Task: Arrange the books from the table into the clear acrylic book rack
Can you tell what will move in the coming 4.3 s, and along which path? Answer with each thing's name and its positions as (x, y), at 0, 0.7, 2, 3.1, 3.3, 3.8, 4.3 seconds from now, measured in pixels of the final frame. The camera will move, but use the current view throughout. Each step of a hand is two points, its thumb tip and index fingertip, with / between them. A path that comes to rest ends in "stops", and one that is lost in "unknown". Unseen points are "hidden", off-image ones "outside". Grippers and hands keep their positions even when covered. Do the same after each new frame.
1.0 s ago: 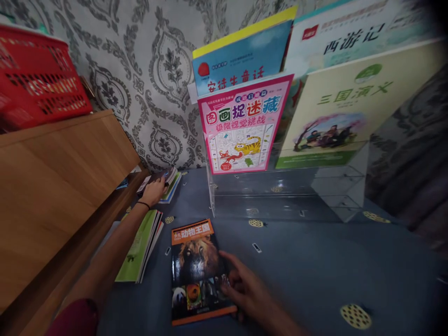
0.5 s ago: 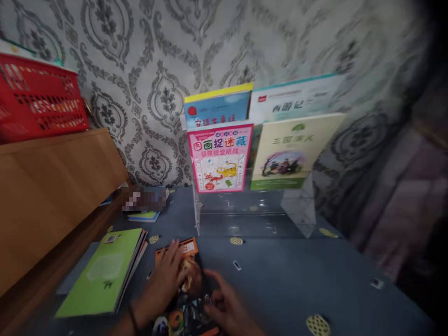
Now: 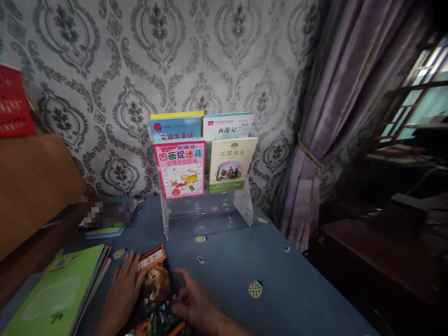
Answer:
orange and black lion book: (154, 293) (151, 305) (151, 305) (151, 305) (148, 301) (146, 302) (161, 304)
left hand: (136, 275)/(142, 261) (154, 316)/(162, 290) (161, 189)/(174, 177) (140, 208)/(146, 205) (125, 271)/(129, 269) (120, 267)/(120, 253) (139, 288)/(143, 276)

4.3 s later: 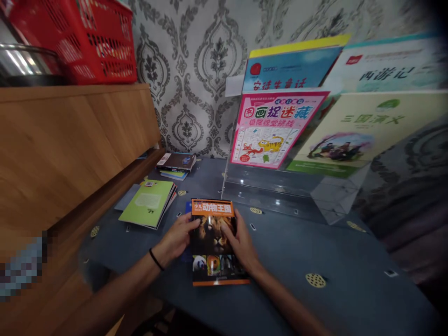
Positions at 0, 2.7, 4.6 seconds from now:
orange and black lion book: (216, 240) (259, 234) hidden
cream and green Three Kingdoms book: (354, 135) (354, 135) (370, 134)
left hand: (207, 221)/(207, 215) (250, 75)/(242, 83) (323, 152)/(322, 136)
right hand: (223, 222)/(231, 206) (280, 238)/(273, 231) unknown

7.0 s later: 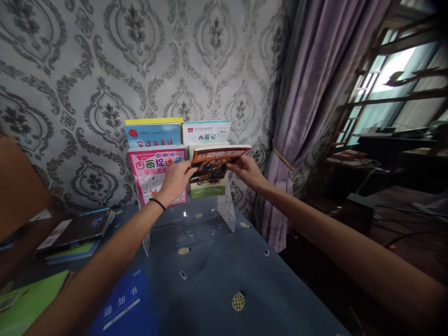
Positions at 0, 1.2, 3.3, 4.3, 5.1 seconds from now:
orange and black lion book: (214, 166) (213, 168) (194, 285) (198, 268) (212, 261)
cream and green Three Kingdoms book: (209, 189) (209, 189) (209, 189) (209, 189) (223, 171)
left hand: (195, 168)/(193, 174) (196, 168)/(196, 174) (99, 238)/(92, 224) unknown
right hand: (224, 165)/(222, 159) (225, 166)/(229, 163) (198, 261)/(196, 259) (211, 251)/(203, 250) unknown

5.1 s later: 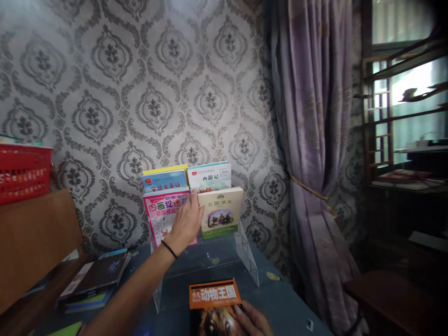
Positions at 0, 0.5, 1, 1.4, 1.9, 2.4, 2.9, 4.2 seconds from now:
orange and black lion book: (223, 324) (234, 319) (238, 250) (222, 200) (222, 205) (219, 213) stops
cream and green Three Kingdoms book: (221, 213) (215, 187) stops
left hand: (201, 206)/(199, 190) (205, 238)/(206, 241) (216, 242)/(214, 237) (206, 204)/(208, 201) (206, 207)/(208, 205) (204, 215)/(200, 221) (202, 216)/(200, 221) (202, 227)/(201, 224)

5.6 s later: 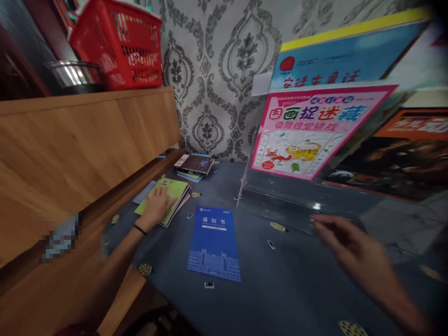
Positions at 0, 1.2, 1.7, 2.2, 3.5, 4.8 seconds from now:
blue notice booklet: (214, 242) (214, 242) (214, 242) (214, 242) (214, 242) (223, 253)
book stack with lime green cover: (165, 201) (156, 182) (152, 178) hidden (174, 193) (174, 193)
book stack with dark back and blue Earth cover: (195, 163) (195, 163) (195, 163) (195, 163) (194, 148) (199, 164)
left hand: (174, 200)/(169, 193) (141, 184)/(144, 185) (134, 182)/(136, 182) unknown
right hand: (314, 224)/(310, 220) (177, 207)/(178, 208) (180, 208)/(180, 208) (182, 210)/(183, 209) (202, 233)/(193, 231) (230, 235)/(231, 226)

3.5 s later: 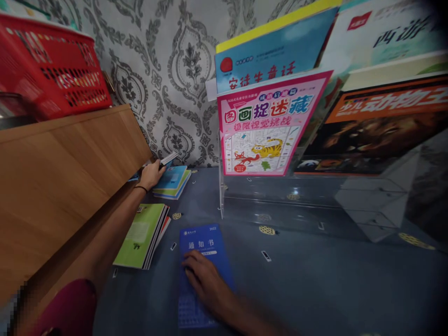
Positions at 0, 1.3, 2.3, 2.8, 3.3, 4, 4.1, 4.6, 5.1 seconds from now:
blue notice booklet: (204, 273) (214, 291) (229, 274) (226, 264) (226, 279) (228, 284) (227, 282) (226, 288) (223, 286)
book stack with dark back and blue Earth cover: (161, 165) (167, 185) (170, 184) (170, 185) (160, 163) (177, 161) (178, 161) (184, 185) (201, 204)
left hand: (165, 166)/(161, 166) (205, 240)/(196, 245) (187, 203)/(188, 195) (181, 192)/(184, 185) (161, 166)/(157, 163) unknown
right hand: (187, 269)/(177, 269) (218, 263)/(219, 246) (242, 275)/(237, 279) (239, 287)/(237, 263) (236, 282)/(230, 263) (236, 280)/(231, 262) (236, 280)/(231, 262) (235, 289)/(227, 270) (235, 286)/(230, 271)

